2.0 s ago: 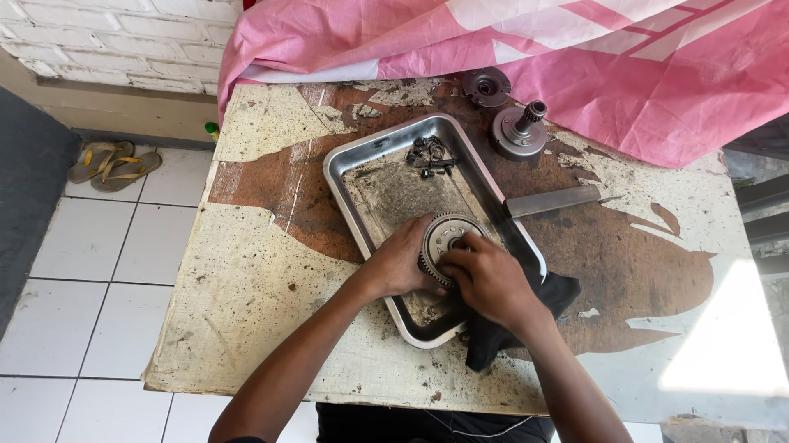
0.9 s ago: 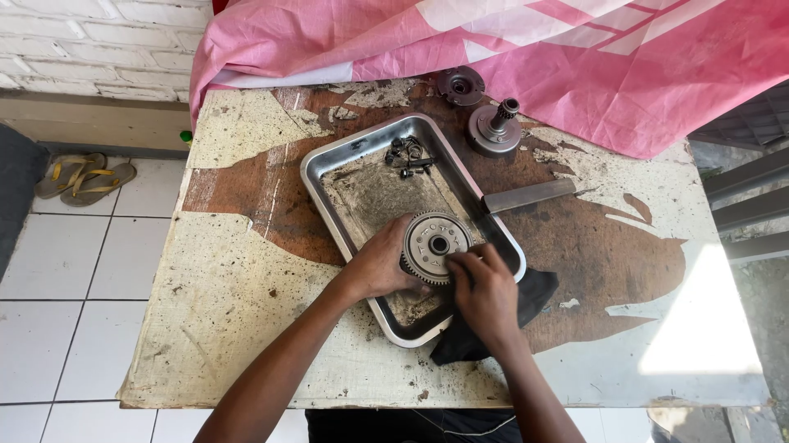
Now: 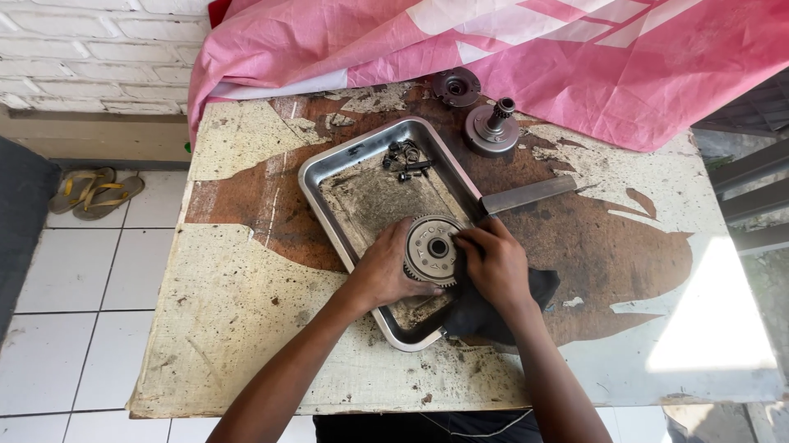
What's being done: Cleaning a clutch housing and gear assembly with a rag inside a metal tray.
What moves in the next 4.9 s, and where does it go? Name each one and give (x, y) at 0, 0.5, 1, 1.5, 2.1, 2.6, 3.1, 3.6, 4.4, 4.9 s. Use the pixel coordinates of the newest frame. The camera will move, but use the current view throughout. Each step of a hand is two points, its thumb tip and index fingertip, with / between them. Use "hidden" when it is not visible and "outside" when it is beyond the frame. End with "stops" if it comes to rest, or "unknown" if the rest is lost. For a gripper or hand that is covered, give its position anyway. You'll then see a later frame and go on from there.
black rag: (493, 308) (494, 307) (495, 300) (493, 295) (491, 297) (486, 293) (483, 294) (498, 307) (498, 301) (509, 317)
right hand: (459, 244)/(458, 237) (454, 247)/(451, 239) (457, 238)/(450, 242) (447, 234)/(445, 240) (433, 236)/(429, 240) (427, 229)/(429, 227) (422, 231)/(424, 226) (461, 235)/(457, 230) (447, 234)/(437, 230) (466, 265)/(457, 253)

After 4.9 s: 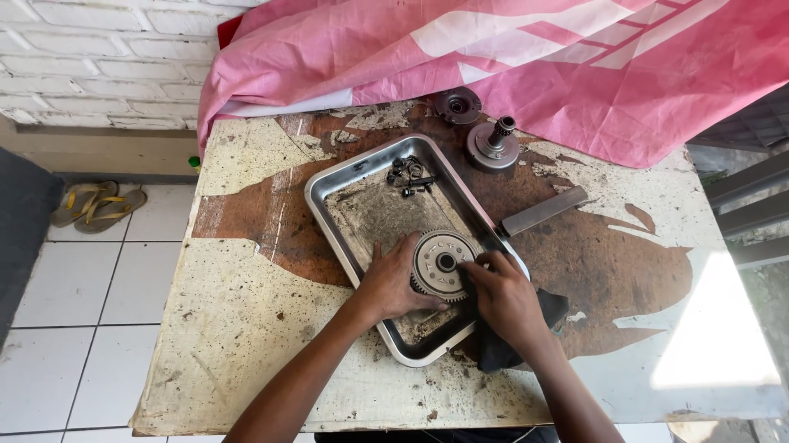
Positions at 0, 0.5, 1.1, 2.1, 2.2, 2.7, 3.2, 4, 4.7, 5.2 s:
round metal clutch housing with gear: (445, 265) (444, 263) (446, 259) (455, 267) (452, 267) (448, 222) (445, 222) (454, 232) (444, 264) (432, 271)
black rag: (514, 330) (515, 329) (513, 322) (520, 343) (519, 343) (519, 346) (515, 344) stops
left hand: (446, 306)/(421, 234) (445, 304)/(420, 233) (427, 292)/(419, 231) (454, 300)/(479, 233) (454, 299)/(476, 234) (484, 212)/(419, 185) (475, 218)/(410, 208) (482, 231)/(415, 191) (458, 301)/(423, 204) (446, 308)/(415, 219)
right hand: (471, 278)/(462, 266) (468, 281)/(457, 271) (410, 285)/(419, 268) (537, 299)/(534, 286) (537, 298)/(534, 285) (537, 300)/(534, 286) (537, 298)/(533, 284) (533, 299)/(529, 285) (534, 300)/(532, 285) (522, 304)/(525, 286)

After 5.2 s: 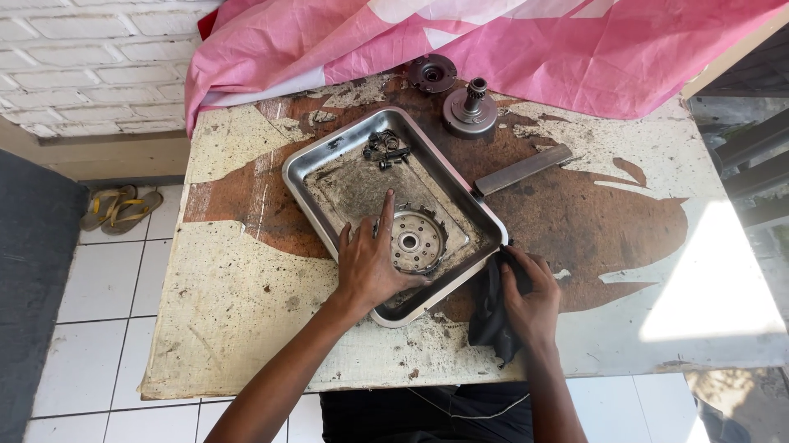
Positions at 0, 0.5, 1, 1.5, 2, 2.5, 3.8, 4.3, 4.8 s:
black rag: (494, 308) (479, 284) (485, 268) (480, 272) (488, 279) (484, 275) (485, 281) (478, 280) (466, 281)
left hand: (428, 276)/(390, 191) (419, 283)/(389, 208) (414, 282)/(390, 219) (416, 285)/(391, 220) (411, 287)/(390, 222) (408, 285)/(391, 219) (413, 285)/(391, 222) stops
right hand: (504, 268)/(505, 249) (444, 241)/(437, 226) (403, 255)/(398, 261) (409, 238)/(400, 229) (408, 263)/(405, 263) (407, 241)/(406, 236) (410, 265)/(400, 263) (415, 231)/(422, 224) (413, 234)/(417, 224)

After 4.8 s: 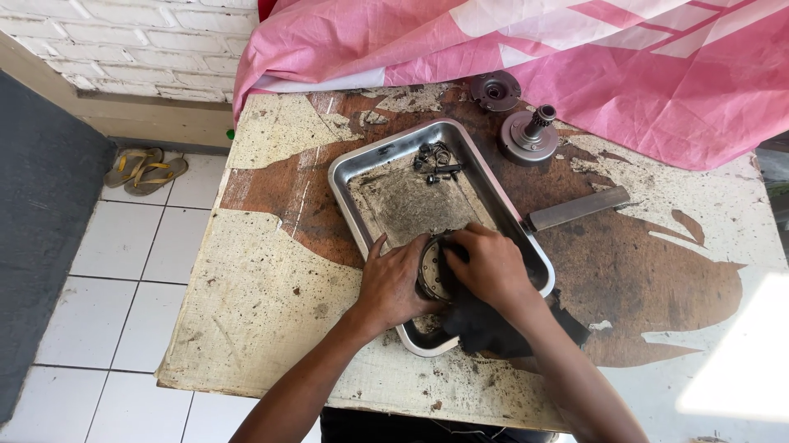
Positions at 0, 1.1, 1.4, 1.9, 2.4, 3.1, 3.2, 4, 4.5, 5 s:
black rag: (496, 315) (520, 332) (503, 316) (519, 326) (510, 322) (517, 317) (513, 318) (520, 310) (518, 311) (513, 311)
left hand: (444, 306)/(425, 238) (441, 306)/(429, 233) (437, 302)/(428, 234) (441, 306)/(432, 233) (439, 306)/(430, 235) (452, 303)/(429, 242) (453, 301)/(427, 244) (458, 301)/(427, 260) (451, 300)/(431, 253) (449, 298)/(431, 249)
right hand: (447, 256)/(452, 245) (464, 299)/(457, 305) (440, 263)/(437, 269) (456, 293)/(452, 294) (444, 281)/(441, 283) (493, 262)/(488, 246) (489, 259)/(485, 243) (497, 245)/(493, 223) (475, 282)/(476, 277) (478, 252)/(483, 243)

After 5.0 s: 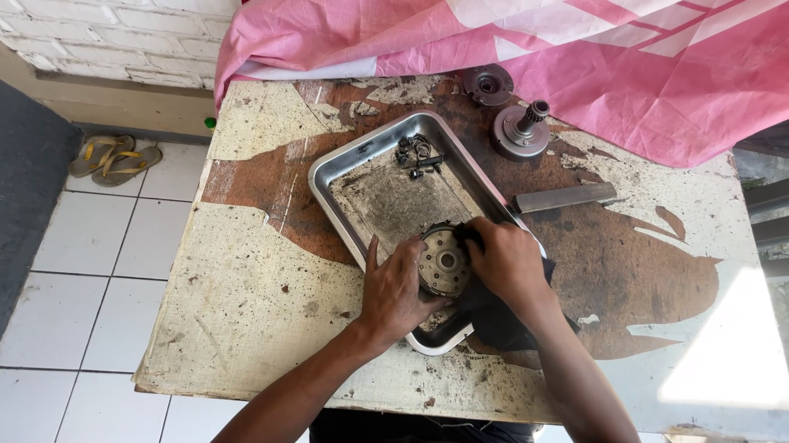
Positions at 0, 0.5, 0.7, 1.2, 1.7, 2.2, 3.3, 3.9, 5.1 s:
black rag: (507, 309) (507, 312) (512, 302) (538, 310) (515, 304) (516, 295) (537, 294) (521, 276) (515, 277)
left hand: (442, 296)/(425, 248) (442, 299)/(426, 247) (442, 296)/(428, 242) (442, 296)/(426, 226) (452, 300)/(426, 225) (440, 295)/(434, 223) (413, 274)/(427, 209) (456, 302)/(429, 213) (429, 283)/(429, 209)
right hand: (472, 250)/(477, 240) (471, 268)/(459, 256) (453, 255)/(450, 248) (529, 266)/(515, 252) (465, 285)/(457, 286) (471, 283)/(471, 283) (524, 212)/(540, 194) (447, 249)/(447, 225) (433, 266)/(425, 242)

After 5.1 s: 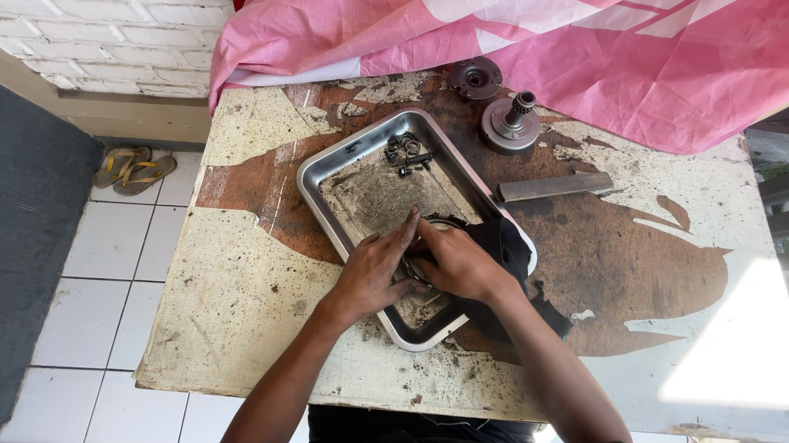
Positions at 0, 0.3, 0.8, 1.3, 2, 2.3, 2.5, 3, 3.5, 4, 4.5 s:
black rag: (503, 272) (506, 281) (507, 273) (505, 284) (502, 310) (501, 312) (489, 314) (473, 317) (457, 319) (464, 320) (463, 321)
left hand: (420, 280)/(414, 206) (424, 291)/(407, 200) (437, 292)/(417, 208) (431, 289)/(413, 204) (413, 283)/(392, 198) (411, 281)/(388, 199) (400, 272)/(377, 196) (389, 254)/(379, 196) (399, 241)/(390, 223) (437, 330)/(422, 316) (410, 310)/(379, 286)
right hand: (420, 263)/(412, 239) (445, 236)/(449, 213) (420, 253)/(422, 233) (425, 272)/(414, 246) (437, 283)/(419, 265) (438, 284)/(424, 269) (438, 286)/(421, 271) (435, 284)/(415, 268) (428, 281)/(409, 263) (428, 279)/(418, 265) (427, 280)/(418, 267)

